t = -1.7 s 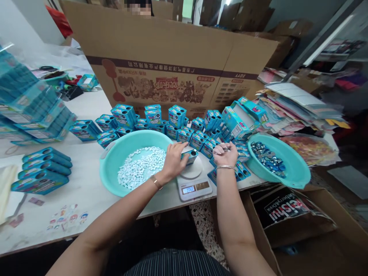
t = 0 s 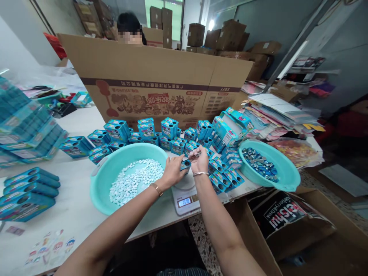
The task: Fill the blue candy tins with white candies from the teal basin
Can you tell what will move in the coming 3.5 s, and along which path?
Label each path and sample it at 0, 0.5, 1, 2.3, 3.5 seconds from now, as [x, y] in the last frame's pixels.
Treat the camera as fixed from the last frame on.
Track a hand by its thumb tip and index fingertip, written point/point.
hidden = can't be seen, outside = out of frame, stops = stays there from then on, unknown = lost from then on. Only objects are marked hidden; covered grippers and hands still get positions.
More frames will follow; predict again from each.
blue candy tin: [185, 164] [183, 166] [184, 165] [69, 185] [18, 220]
blue candy tin: [101, 155] [101, 155] [101, 155] [101, 155] [87, 144]
blue candy tin: [98, 150] [98, 150] [98, 150] [98, 150] [84, 136]
handful of white candies: [197, 154] [218, 164] [197, 161] [221, 175] [225, 184]
left hand: [186, 170]/[185, 156] [186, 172]/[183, 155] [187, 173]/[184, 158] [81, 183]/[75, 169] [87, 147]/[78, 130]
right hand: [201, 142]/[200, 152] [220, 155]/[221, 162] [195, 148]/[196, 155] [217, 166]/[223, 165] [220, 174]/[226, 177]

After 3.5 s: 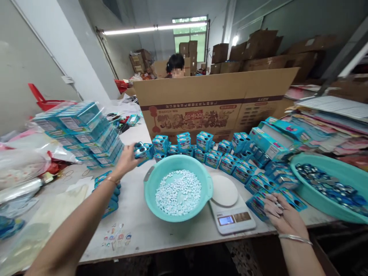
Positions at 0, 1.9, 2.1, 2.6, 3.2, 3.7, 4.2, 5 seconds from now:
blue candy tin: [143, 154] [222, 183] [222, 183] [224, 177] [223, 182] [223, 182] [226, 179] [227, 180]
blue candy tin: [141, 148] [134, 220] stops
handful of white candies: [278, 206] [257, 182] [246, 171] [233, 167] [261, 175] [264, 184] [242, 170] [261, 180]
right hand: [269, 193]/[278, 198] [259, 171]/[259, 175] [252, 160]/[248, 165] [237, 152]/[234, 161] [261, 163]/[265, 170] [265, 173]/[267, 180] [244, 158]/[244, 164] [262, 171]/[268, 179]

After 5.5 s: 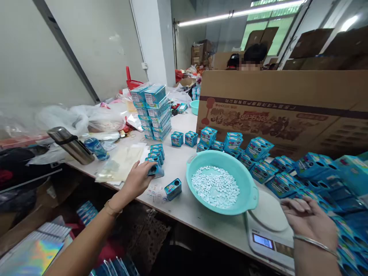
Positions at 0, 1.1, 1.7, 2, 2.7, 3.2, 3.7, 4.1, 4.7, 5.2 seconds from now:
blue candy tin: [173, 189] [270, 192] [276, 202] [276, 202] [276, 202] [276, 202] [283, 198] [283, 200] [280, 204] [281, 202]
handful of white candies: hidden [342, 247] [358, 249] hidden hidden hidden hidden hidden hidden hidden
handful of white candies: hidden hidden hidden hidden [210, 187] [263, 180] [306, 196] [313, 200] outside [355, 230]
left hand: [153, 175]/[159, 166] [269, 196]/[266, 185] [241, 186]/[225, 155] [214, 205]/[194, 174] [217, 207]/[196, 177] [239, 194]/[226, 167] [291, 209]/[291, 201] [291, 209]/[290, 199] [261, 197]/[258, 179] [270, 203]/[271, 186]
right hand: [301, 199]/[313, 204] [349, 239]/[356, 241] [365, 235]/[364, 238] [230, 178]/[228, 177] [204, 179]/[204, 182] [260, 167]/[263, 172] [328, 180]/[315, 189] [321, 186]/[321, 196] outside [357, 213]/[366, 225]

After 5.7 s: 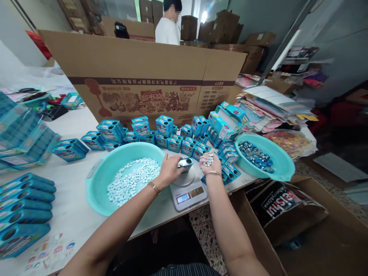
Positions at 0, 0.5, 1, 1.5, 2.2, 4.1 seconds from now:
blue candy tin: [185, 164] [137, 162] [118, 171] [14, 242] outside outside
blue candy tin: [109, 131] [109, 131] [109, 131] [109, 131] [109, 131] [180, 159]
blue candy tin: [112, 124] [112, 124] [112, 124] [112, 124] [112, 124] [182, 149]
handful of white candies: [209, 159] [189, 157] [178, 161] [173, 161] [179, 165] [212, 174]
left hand: [185, 167]/[183, 160] [135, 166]/[137, 158] [120, 174]/[120, 166] [19, 247]/[16, 232] [11, 259]/outside [179, 166]/[180, 144]
right hand: [208, 151]/[211, 156] [188, 148]/[191, 152] [175, 149]/[179, 153] [169, 154]/[174, 154] [174, 159]/[179, 159] [211, 165]/[215, 168]

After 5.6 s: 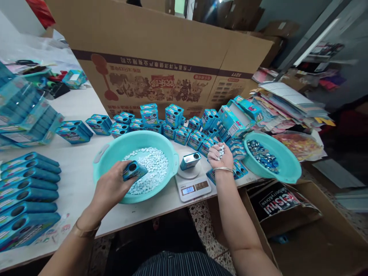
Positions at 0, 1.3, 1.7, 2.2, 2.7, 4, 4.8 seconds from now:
blue candy tin: [190, 161] [161, 136] [130, 145] [136, 145] [187, 150] [192, 163] [198, 157]
blue candy tin: [133, 171] [139, 177] stops
handful of white candies: [220, 153] [225, 161] [222, 157] [227, 163] [232, 166] [237, 169] [226, 161]
left hand: [136, 174]/[134, 164] [163, 143]/[163, 130] [129, 152]/[130, 143] [131, 150]/[133, 142] [182, 151]/[181, 142] [186, 159]/[187, 147] [199, 154]/[199, 157]
right hand: [219, 142]/[222, 147] [226, 151]/[228, 155] [222, 150]/[224, 154] [227, 155]/[230, 158] [233, 157]/[235, 161] [237, 160]/[240, 164] [227, 151]/[229, 157]

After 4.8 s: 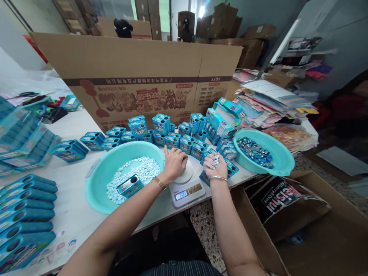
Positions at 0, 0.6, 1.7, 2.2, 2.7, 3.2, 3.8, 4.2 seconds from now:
blue candy tin: [183, 160] [182, 161] [182, 162] [182, 166] [49, 147] [46, 176] [50, 177] [50, 177]
blue candy tin: [130, 186] [130, 186] [130, 186] [130, 186] [130, 186] [130, 186] [138, 168] [184, 163]
handful of white candies: [214, 161] [203, 152] [209, 155] [211, 157] [213, 160] [205, 167] [215, 170] [220, 164]
left hand: [187, 157]/[188, 160] [185, 157]/[186, 158] [183, 156]/[184, 158] [189, 165]/[187, 162] [64, 144]/[63, 136] [62, 167]/[60, 157] [142, 174]/[142, 167] [185, 166]/[184, 161]
right hand: [214, 151]/[216, 156] [202, 142]/[205, 146] [209, 147]/[212, 151] unknown

